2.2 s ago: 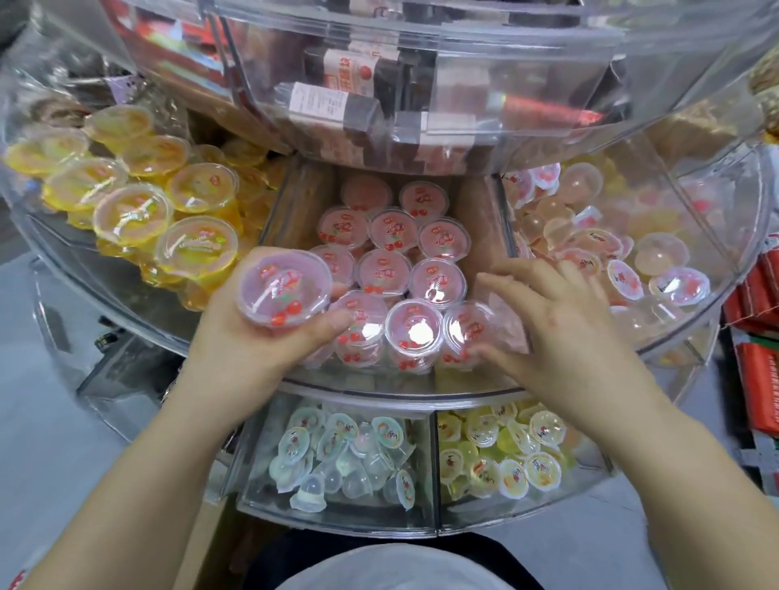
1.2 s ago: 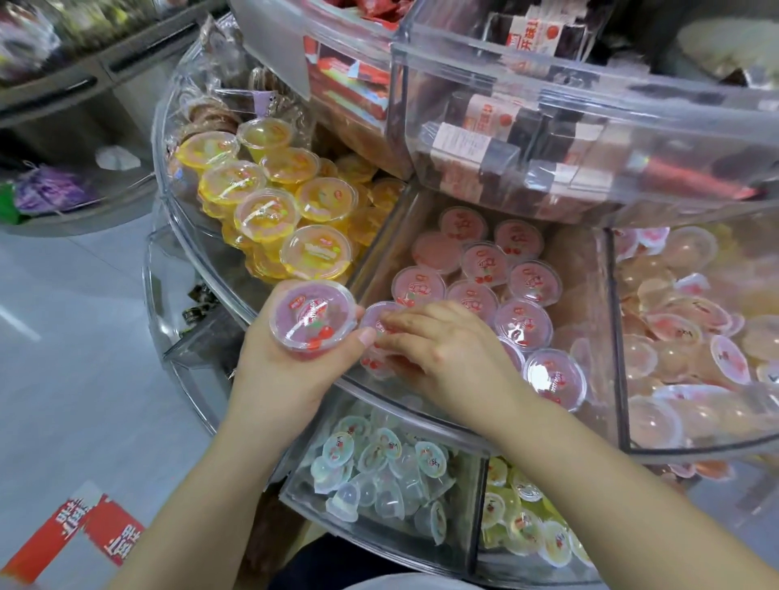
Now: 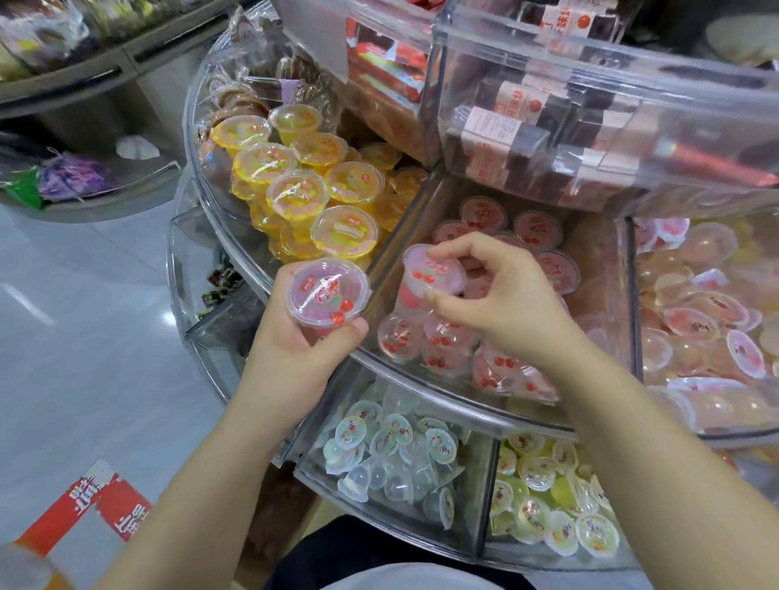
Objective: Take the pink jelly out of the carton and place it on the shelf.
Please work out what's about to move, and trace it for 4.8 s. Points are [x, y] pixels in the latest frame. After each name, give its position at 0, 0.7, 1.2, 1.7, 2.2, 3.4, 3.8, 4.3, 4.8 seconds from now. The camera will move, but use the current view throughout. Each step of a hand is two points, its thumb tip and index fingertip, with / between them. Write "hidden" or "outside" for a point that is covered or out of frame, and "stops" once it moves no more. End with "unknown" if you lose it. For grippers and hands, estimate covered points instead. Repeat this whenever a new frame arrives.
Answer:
pink jelly cup: [432, 274] [408, 306] [521, 292] [561, 251] [540, 247] [554, 252] [565, 269] [574, 271] [533, 277]
pink jelly cup: [327, 293] [319, 291] [420, 272] [492, 240] [496, 238] [496, 238] [496, 238] [468, 229] [410, 324]
left hand: [365, 323]/[348, 272] [362, 323]/[346, 272] [454, 312]/[438, 248] [502, 275]/[478, 223] [413, 315]/[446, 296] [396, 352]/[393, 355] [417, 286]/[436, 285] [485, 257]/[469, 188] [403, 339]/[427, 280]
right hand: [425, 294]/[424, 261] [420, 347]/[413, 309] [484, 284]/[496, 270] [517, 262]/[539, 227] [523, 289]/[549, 233] [561, 278]/[565, 230] [557, 285]/[580, 233] [531, 301]/[573, 238] [496, 307]/[525, 243]

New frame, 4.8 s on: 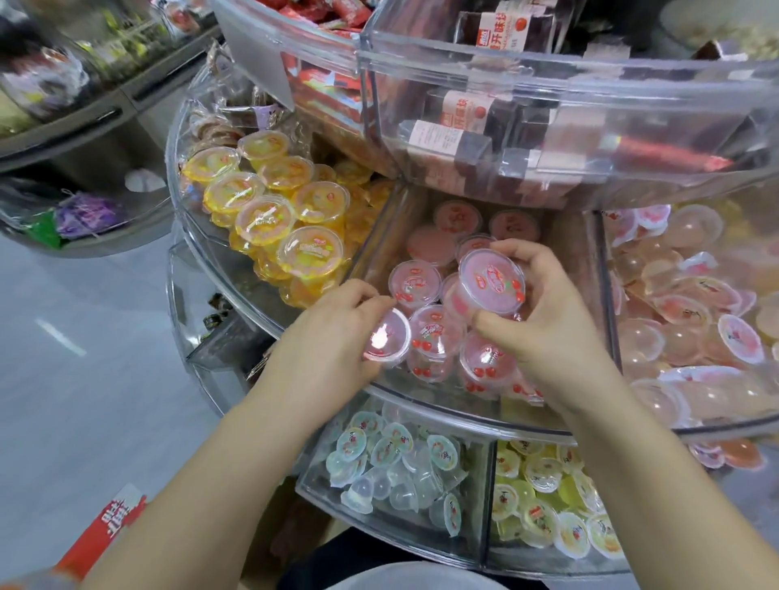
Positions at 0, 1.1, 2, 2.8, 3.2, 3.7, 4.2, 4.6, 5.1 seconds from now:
pink jelly cup: [492, 282] [425, 256] [432, 252] [433, 259] [442, 256] stops
pink jelly cup: [385, 336] [388, 324] hidden [388, 320] [388, 320] hidden hidden hidden hidden
left hand: [379, 351]/[399, 291] [389, 346]/[395, 317] [411, 298]/[413, 214] [399, 313]/[388, 230] [310, 371]/[317, 322] outside [292, 546]/[284, 556] [287, 536]/[274, 549] [197, 565]/[165, 564]
right hand: [461, 314]/[484, 248] [401, 284]/[419, 218] [421, 290]/[426, 218] [407, 284]/[436, 221] [364, 322]/[366, 289] [268, 579]/[266, 573] [314, 513]/[316, 498] [317, 519]/[318, 507] [210, 560]/[202, 534]

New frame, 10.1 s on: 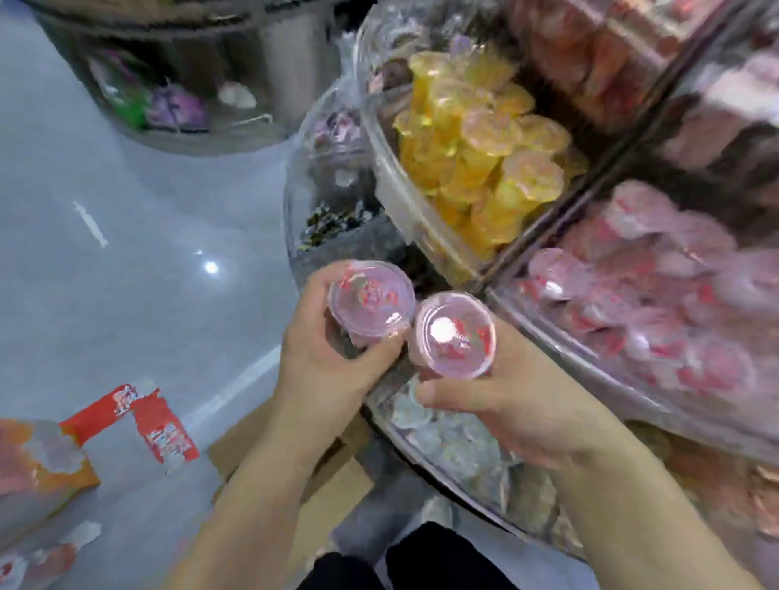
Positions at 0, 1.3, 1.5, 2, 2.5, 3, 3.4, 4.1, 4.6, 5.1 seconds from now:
pink jelly cup: [371, 299] [609, 242] [598, 240] [610, 235] [619, 224] stops
pink jelly cup: [455, 335] [670, 285] [664, 277] [669, 270] [682, 264] stops
pink jelly cup: hidden hidden hidden hidden hidden hidden [252, 454] [282, 451] [289, 458] [205, 449]
pink jelly cup: hidden hidden hidden hidden hidden hidden [287, 427] [309, 438] [321, 444] [269, 428]
left hand: [410, 331]/[382, 277] [618, 289]/[619, 202] [590, 285]/[607, 199] [575, 274]/[612, 200] [599, 260]/[595, 203] [304, 442]/[295, 419] [278, 502]/[271, 496] [288, 448]/[279, 456] [299, 455]/[289, 457] [252, 446]/[201, 412]
right hand: [413, 400]/[410, 332] [610, 293]/[671, 265] [614, 295]/[661, 256] [618, 288]/[667, 266] [659, 317]/[720, 304] [346, 437]/[346, 425] [313, 476]/[315, 470] [311, 434]/[315, 427] [319, 437]/[315, 443] [251, 454]/[239, 432]

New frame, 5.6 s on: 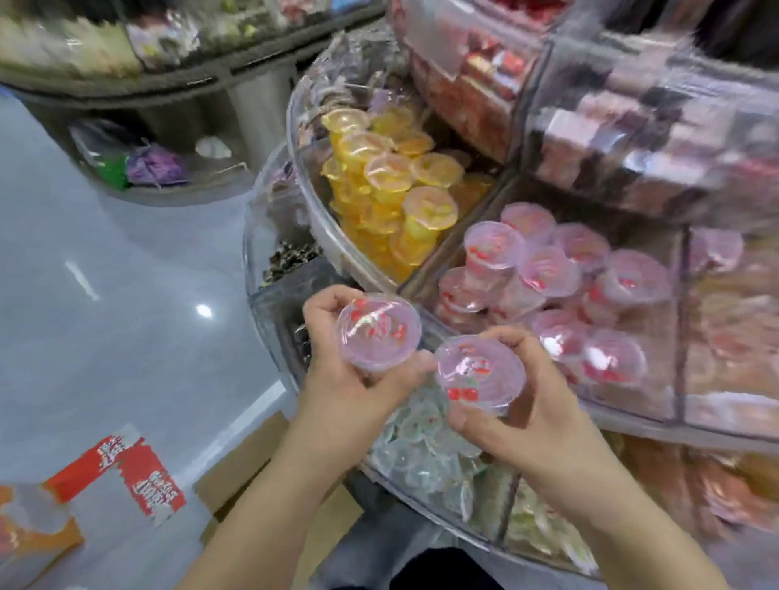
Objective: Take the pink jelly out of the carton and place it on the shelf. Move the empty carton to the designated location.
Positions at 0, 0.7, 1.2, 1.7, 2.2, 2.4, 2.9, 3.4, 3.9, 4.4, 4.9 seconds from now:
pink jelly cup: [379, 331] [639, 294] [608, 305] [614, 295] [618, 295] [623, 291] hidden hidden hidden hidden hidden
pink jelly cup: [478, 372] [676, 332] [648, 338] [649, 332] [657, 332] [669, 327] hidden hidden hidden hidden hidden
brown cardboard carton: [278, 505] [278, 505] [278, 505] [278, 505] [278, 505] [278, 505] [278, 505] [278, 505] [271, 498] [46, 425] outside
left hand: [430, 373]/[377, 308] [668, 339]/[629, 271] [562, 341]/[612, 284] [588, 321]/[593, 290] [588, 320]/[586, 288] [581, 311]/[580, 285] [245, 449]/[248, 437] [219, 578]/[216, 572] [225, 560]/[213, 533] outside outside
right hand: [448, 418]/[468, 353] [644, 346]/[696, 290] [624, 355]/[667, 291] [626, 352]/[663, 303] [633, 350]/[666, 305] [633, 351]/[690, 294] [331, 443]/[319, 430] [319, 496]/[329, 473] [316, 462]/[309, 445] [157, 377]/[147, 355] [110, 201]/[90, 174]

